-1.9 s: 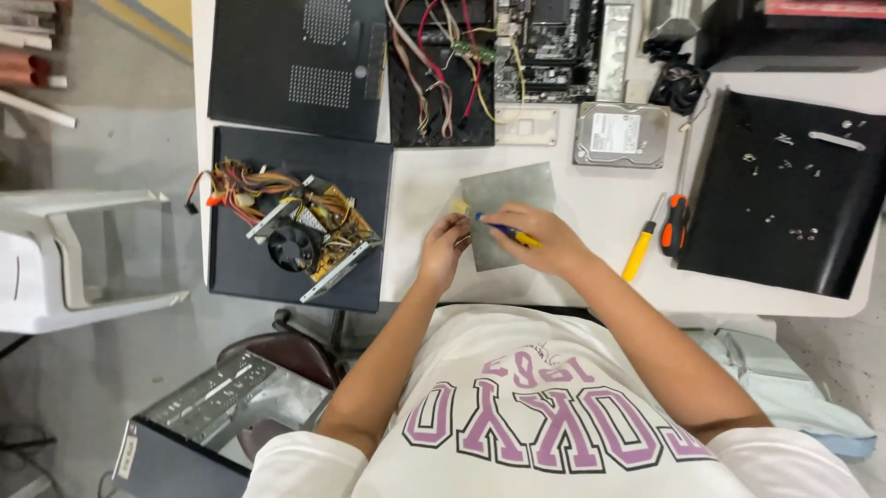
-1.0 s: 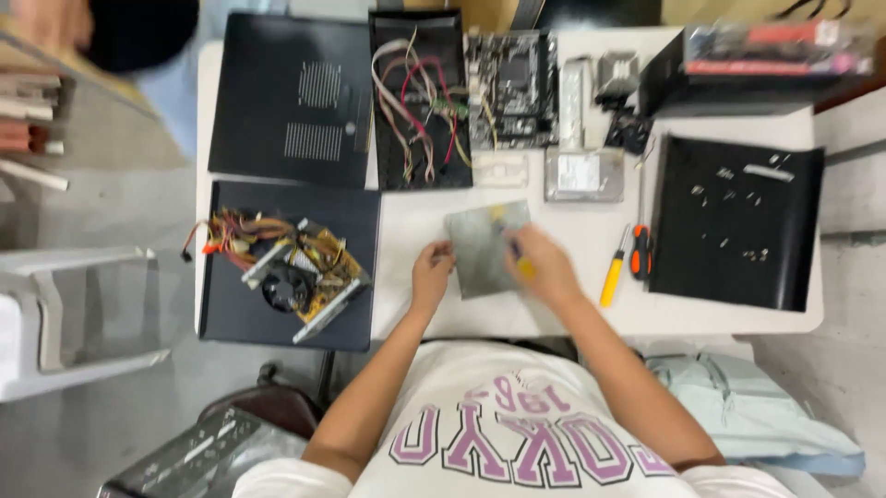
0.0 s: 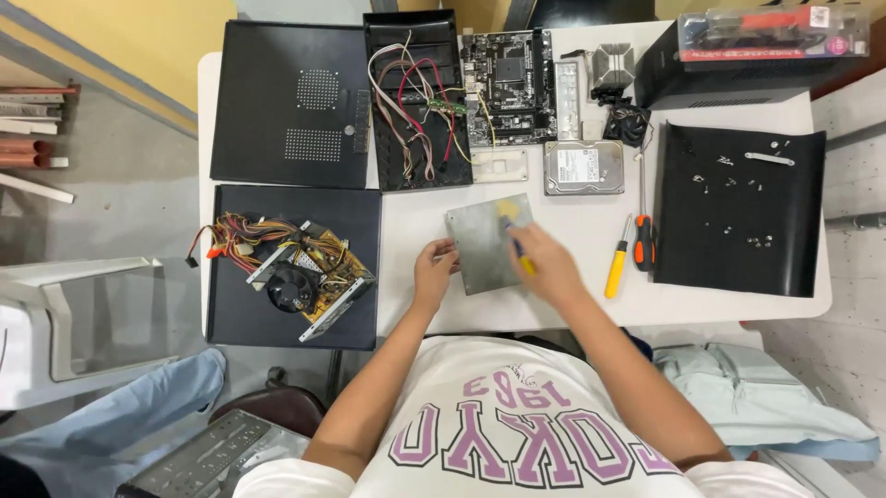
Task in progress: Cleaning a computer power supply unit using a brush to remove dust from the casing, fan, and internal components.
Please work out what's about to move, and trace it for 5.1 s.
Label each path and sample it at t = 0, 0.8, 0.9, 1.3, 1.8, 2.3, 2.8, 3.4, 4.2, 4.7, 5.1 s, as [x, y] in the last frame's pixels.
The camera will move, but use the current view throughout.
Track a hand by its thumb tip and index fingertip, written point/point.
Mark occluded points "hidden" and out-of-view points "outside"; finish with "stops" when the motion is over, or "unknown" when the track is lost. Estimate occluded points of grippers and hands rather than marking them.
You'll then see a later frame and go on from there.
paintbrush with blue and yellow handle: [518, 241] [475, 285] [491, 276] [517, 263] [537, 274] [542, 293] [570, 293] [586, 280] [503, 281] [482, 265] [550, 218]
left hand: [456, 253]/[454, 242] [456, 252]/[455, 240] [458, 253]/[455, 242] [458, 252]/[456, 241] [459, 252]/[458, 241] [461, 259]/[457, 243] [461, 259]/[457, 243] [461, 259]/[457, 242] [449, 251]/[461, 246] [448, 246]/[464, 247] [435, 235]/[460, 248]
right hand: [511, 250]/[507, 235] [469, 289]/[465, 283] [484, 277]/[479, 272] [510, 267]/[504, 260] [530, 279]/[527, 270] [534, 304]/[536, 301] [567, 293]/[560, 289] [574, 278]/[567, 275] [503, 280]/[496, 277] [472, 266]/[470, 265] [547, 214]/[544, 212]

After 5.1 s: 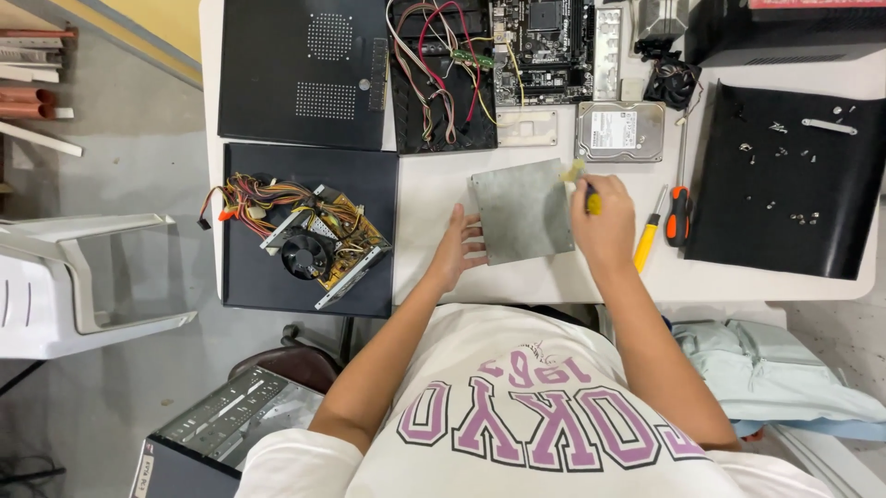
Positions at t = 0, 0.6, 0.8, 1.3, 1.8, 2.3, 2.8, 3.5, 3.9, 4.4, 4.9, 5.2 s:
paintbrush with blue and yellow handle: [586, 188] [611, 183] [705, 180] [537, 209] [537, 212] [561, 239] [588, 249] [655, 184] [620, 227] [581, 226] [587, 214] [577, 267]
grey U-shaped metal power supply cover: [522, 212] [531, 212] [548, 182] [518, 193] [517, 200] [520, 202] [522, 200] [519, 204] [454, 248] [397, 269] [425, 226] [496, 232]
left hand: [459, 203]/[483, 217] [513, 209]/[503, 191] [512, 225]/[514, 216] [486, 233]/[490, 226] [489, 237]/[492, 230] [489, 239]/[493, 229] [491, 237]/[493, 224] [489, 243]/[469, 204] [497, 341]/[510, 266] [484, 271]/[483, 219] [424, 229]/[404, 205] [486, 256]/[486, 232]
right hand: [583, 184]/[580, 182] [605, 178]/[605, 174] [705, 171]/[693, 165] [525, 210]/[528, 211] [525, 212]/[522, 207] [558, 243]/[551, 234] [577, 242]/[573, 243] [656, 170]/[649, 178] [612, 199]/[601, 206] [570, 199]/[561, 211] [550, 189]/[564, 182] [547, 271]/[560, 262]

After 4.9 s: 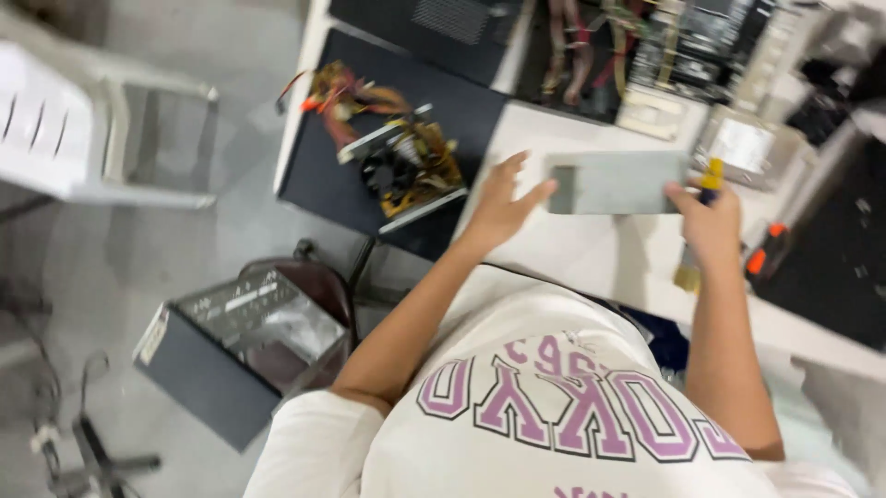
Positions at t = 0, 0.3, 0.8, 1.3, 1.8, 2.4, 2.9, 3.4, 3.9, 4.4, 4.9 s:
paintbrush with blue and yellow handle: [700, 224] [679, 273] [696, 313] [649, 234] [569, 264] [517, 225] [530, 222] [647, 224] [684, 293] [802, 330] [813, 238]
grey U-shaped metal power supply cover: [619, 183] [697, 214] [668, 256] [471, 146] [260, 223] [234, 225] [265, 181] [513, 145] [561, 179] [553, 165] [553, 165]
left hand: [549, 187]/[526, 155] [607, 234]/[611, 210] [609, 219]/[625, 185] [408, 189]/[398, 211] [306, 297]/[309, 292] [294, 309]/[283, 303] [306, 266]/[298, 258] [470, 193]/[465, 188] [536, 184]/[523, 178] [708, 227]/[703, 213] [719, 275]/[707, 255]
right hand: [670, 186]/[687, 184] [645, 268]/[661, 264] [681, 308]/[677, 284] [639, 262]/[637, 251] [574, 269]/[570, 275] [518, 237]/[515, 233] [535, 230]/[528, 224] [643, 243]/[640, 227] [675, 305]/[672, 293] [790, 326]/[789, 315] [777, 251]/[790, 245]

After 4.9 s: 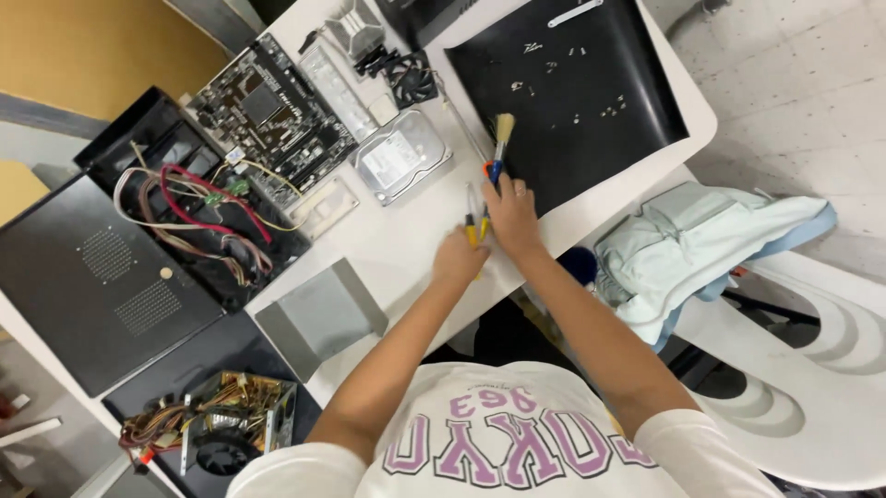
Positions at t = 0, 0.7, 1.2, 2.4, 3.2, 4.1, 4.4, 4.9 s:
paintbrush with blue and yellow handle: [496, 166] [625, 192] outside [710, 88] [731, 109] [733, 112] [733, 114] [732, 121]
small yellow screwdriver: [471, 228] outside [487, 31] stops
long orange and black screwdriver: [490, 172] [597, 206] [503, 26] [481, 15] stops
small silver metal strip bracket: [574, 12] [574, 12] [574, 12] hidden hidden outside [571, 9] [569, 19]
left hand: [485, 249]/[467, 240] [501, 4]/outside [452, 55]/[446, 29] [521, 15]/outside outside outside [567, 5]/[567, 0] outside
right hand: [491, 197]/[489, 188] [594, 207]/[613, 198] outside [665, 87]/[689, 94] [701, 107]/[716, 113] [705, 110]/[717, 115] [706, 111]/[718, 117] [704, 117]/[719, 124]

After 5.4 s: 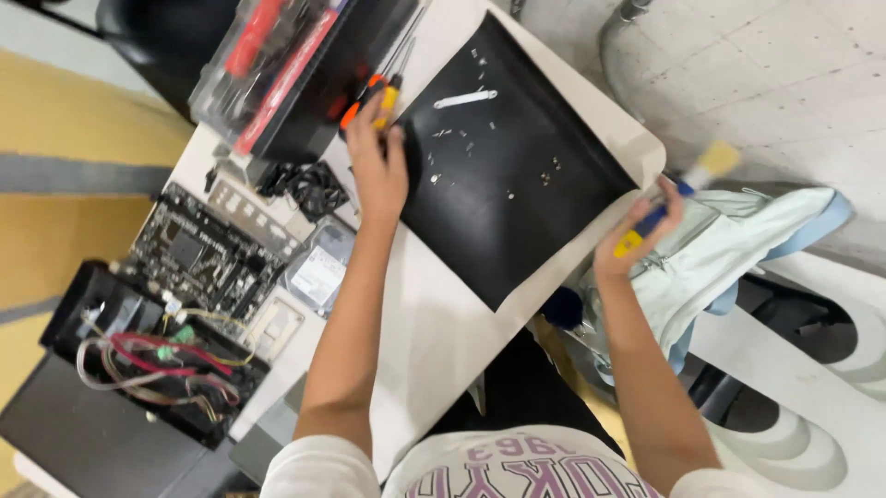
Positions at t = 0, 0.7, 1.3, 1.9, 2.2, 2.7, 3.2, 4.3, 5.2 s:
paintbrush with blue and yellow handle: [673, 202] [443, 354] [476, 420] [536, 404] [346, 452] [436, 359] [382, 446] outside [298, 467]
grey U-shaped metal power supply cover: [270, 429] [270, 429] [270, 429] [270, 429] [299, 438] [422, 324] [402, 318] [397, 312] [397, 312]
open power supply unit with fan and cables: hidden outside outside outside outside outside outside outside [327, 455]
left hand: [395, 127]/[380, 92] [301, 415]/[292, 398] [433, 268]/[430, 266] [373, 342]/[377, 315] outside [377, 407]/[368, 393] [310, 482]/[318, 443] outside outside
right hand: [644, 199]/[671, 188] [435, 356]/[428, 348] [470, 426]/[470, 417] [515, 411]/[537, 409] [331, 466]/[340, 449] [430, 370]/[435, 348] [356, 451]/[363, 424] outside [270, 480]/[272, 445]

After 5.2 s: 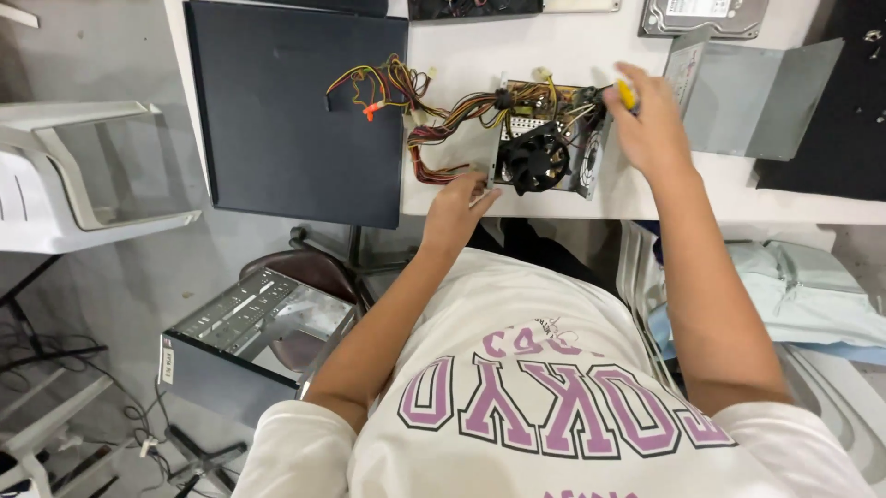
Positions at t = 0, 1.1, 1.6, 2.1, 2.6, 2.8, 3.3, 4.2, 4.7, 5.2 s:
paintbrush with blue and yellow handle: [633, 107] [552, 118] [547, 119] [537, 109] [547, 110] [542, 110] [548, 108] [550, 115] [546, 125] [654, 108]
open power supply unit with fan and cables: [547, 141] [542, 146] [543, 145] [544, 148] [542, 148] [538, 148] [541, 148] [529, 162] [539, 163] [536, 157]
black plastic cable grommet: [504, 98] hidden hidden [495, 106] [494, 104] hidden hidden hidden [522, 105] [634, 62]
left hand: [499, 194]/[486, 178] [482, 113]/[484, 100] [492, 116]/[478, 105] [495, 125]/[486, 103] [497, 126]/[488, 97] [493, 145]/[476, 112] [494, 147]/[475, 112] [497, 148]/[508, 79] [497, 148]/[507, 87] [515, 109]/[520, 85]
right hand: [608, 87]/[614, 64] [517, 122]/[526, 114] [492, 110]/[500, 97] [502, 116]/[504, 80] [496, 109]/[518, 64] [492, 115]/[511, 64] [500, 115]/[520, 59] [499, 118]/[516, 56] [507, 123]/[524, 65] [666, 45]/[665, 24]

